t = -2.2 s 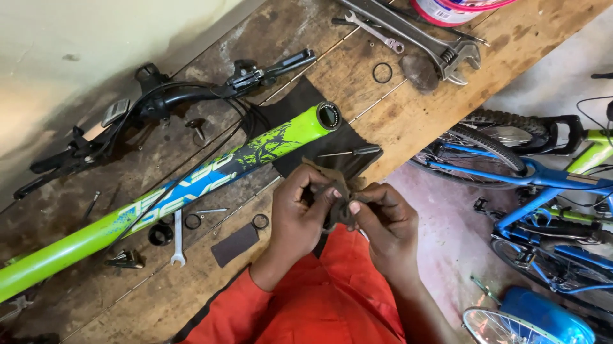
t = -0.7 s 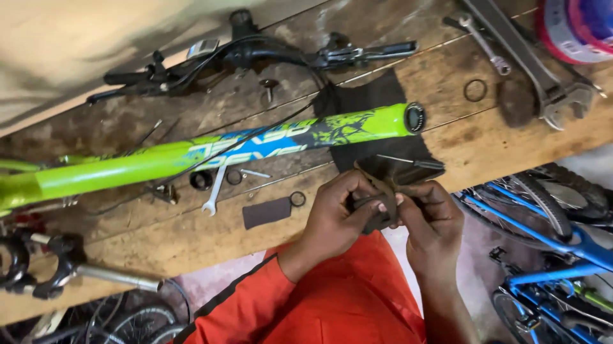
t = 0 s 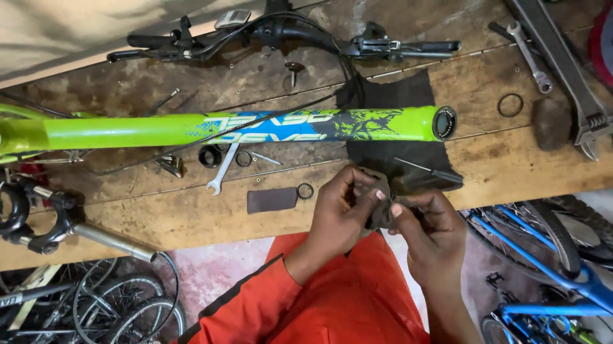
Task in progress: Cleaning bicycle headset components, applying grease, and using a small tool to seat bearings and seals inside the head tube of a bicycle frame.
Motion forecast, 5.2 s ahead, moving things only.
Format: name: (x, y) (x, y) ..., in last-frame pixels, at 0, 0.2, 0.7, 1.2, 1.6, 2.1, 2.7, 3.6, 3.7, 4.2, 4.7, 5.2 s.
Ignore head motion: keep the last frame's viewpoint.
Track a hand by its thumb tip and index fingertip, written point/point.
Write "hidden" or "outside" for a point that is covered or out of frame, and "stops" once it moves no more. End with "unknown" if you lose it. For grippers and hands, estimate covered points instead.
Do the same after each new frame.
olive-brown cleaning rag: (379, 201) (379, 199) (392, 199) (396, 200) (395, 206) (396, 204) (394, 201) (395, 186) (401, 189) (389, 191) (390, 192) (402, 182)
small black headset ring: hidden hidden hidden (400, 222) hidden hidden hidden (409, 197) (412, 194) (409, 203) (419, 210) (425, 214)
left hand: (380, 189)/(375, 190) (382, 186)/(377, 186) (392, 192)/(386, 193) (393, 203)/(388, 203) (394, 209)/(389, 207) (395, 204)/(391, 205) (397, 197)/(391, 197) (400, 184)/(396, 178) (400, 182)/(397, 176) (378, 183)/(384, 180) (356, 193)/(345, 168) (421, 224)/(418, 207)
right hand: (398, 206)/(398, 209) (396, 208)/(398, 211) (412, 209)/(415, 209) (413, 215)/(415, 213) (413, 218)/(414, 217) (415, 218)/(416, 215) (411, 215)/(412, 214) (406, 214)/(411, 209) (417, 212)/(419, 205) (420, 209)/(415, 210) (427, 208)/(423, 199) (425, 209)/(429, 204)

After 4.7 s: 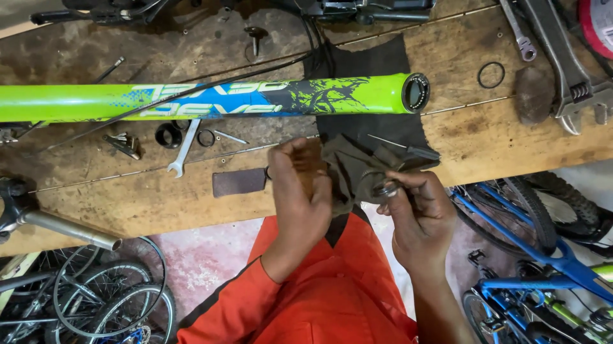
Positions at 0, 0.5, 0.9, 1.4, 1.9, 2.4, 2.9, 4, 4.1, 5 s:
olive-brown cleaning rag: (356, 170) (369, 159) (367, 160) (376, 177) (362, 165) (354, 169) (341, 150) (383, 161) (377, 160) (360, 162)
small black headset ring: (387, 189) (392, 193) (383, 194) (361, 170) (366, 178) (358, 178) (341, 177) (382, 178) (375, 184) (354, 184)
left hand: (320, 171)/(307, 144) (384, 204)/(382, 185) (375, 201)/(378, 196) (353, 181)/(354, 178) (360, 189)/(359, 194) (355, 195)/(346, 164) (335, 181)/(342, 171) (375, 180)/(375, 163) (364, 182)/(373, 171) (341, 185)/(353, 166)
right hand: (395, 186)/(391, 177) (393, 188)/(397, 183) (387, 187)/(391, 178) (391, 192)/(388, 180) (384, 190)/(386, 182) (375, 186)/(374, 184) (358, 185)/(360, 177) (396, 185)/(395, 183) (384, 192)/(386, 188) (363, 187)/(367, 186)

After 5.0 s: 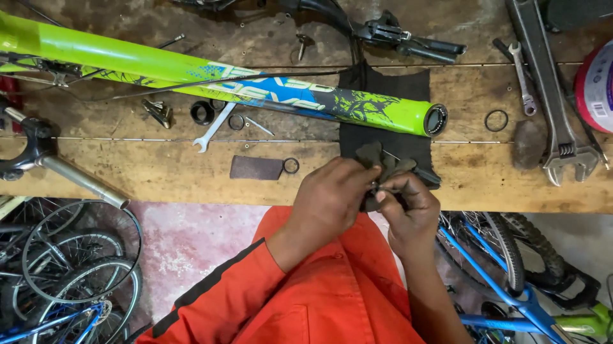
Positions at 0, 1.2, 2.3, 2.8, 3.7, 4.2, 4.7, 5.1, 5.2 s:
olive-brown cleaning rag: (383, 167) (366, 197) (391, 199) (345, 187) (315, 134) stops
small black headset ring: (374, 185) (344, 182) (365, 168) stops
small black-handled screwdriver: (420, 172) (420, 172) (420, 172) (420, 172) (424, 166) (459, 167) (538, 118) (529, 93) (526, 89)
left hand: (365, 183)/(378, 169) (351, 178)/(360, 174) (378, 196)/(378, 178) (344, 188)/(345, 179) (341, 158)/(334, 144) (366, 150)/(369, 153) (405, 155)/(409, 155) (406, 150)/(409, 151) (406, 147)/(412, 149)
right hand: (380, 190)/(383, 190) (371, 196)/(378, 178) (433, 172)/(407, 185) (398, 181)/(401, 172) (423, 178)/(430, 171) (460, 181)/(465, 179) (549, 137)/(538, 136) (535, 122)/(528, 120) (533, 120)/(524, 116)

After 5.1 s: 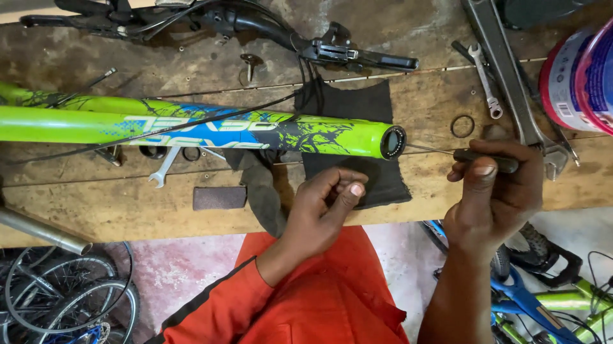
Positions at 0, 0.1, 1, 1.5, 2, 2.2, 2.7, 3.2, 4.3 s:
small black-handled screwdriver: (462, 155) (457, 149) (449, 133) (447, 141) (460, 157) (458, 162) (459, 176) (449, 178) (487, 177)
left hand: (360, 186)/(366, 182) (359, 182)/(368, 179) (356, 178)/(360, 172) (352, 182)/(356, 178) (350, 186)/(356, 181) (338, 181)/(342, 176) (291, 155)/(287, 157) (295, 144)/(285, 164) (283, 105)/(274, 88)
right hand: (484, 160)/(480, 149) (481, 158)/(477, 145) (467, 157)/(463, 147) (464, 152)/(468, 153) (484, 160)/(481, 163) (484, 162)/(480, 163) (495, 167)/(482, 171) (495, 168)/(480, 171) (508, 170)/(493, 167)

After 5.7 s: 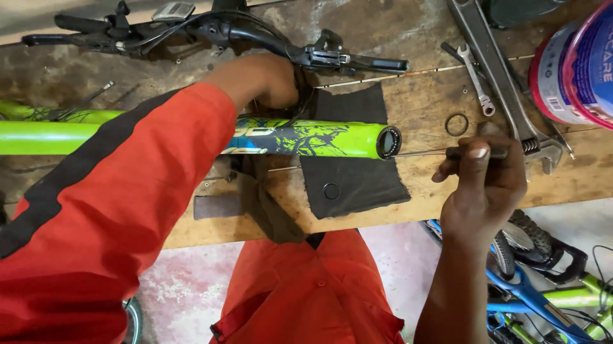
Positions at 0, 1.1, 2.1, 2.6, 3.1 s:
right hand: (481, 144)/(467, 150) (493, 145)/(475, 152) (481, 157)/(467, 152) (485, 165)/(470, 153) (468, 168)/(462, 153)

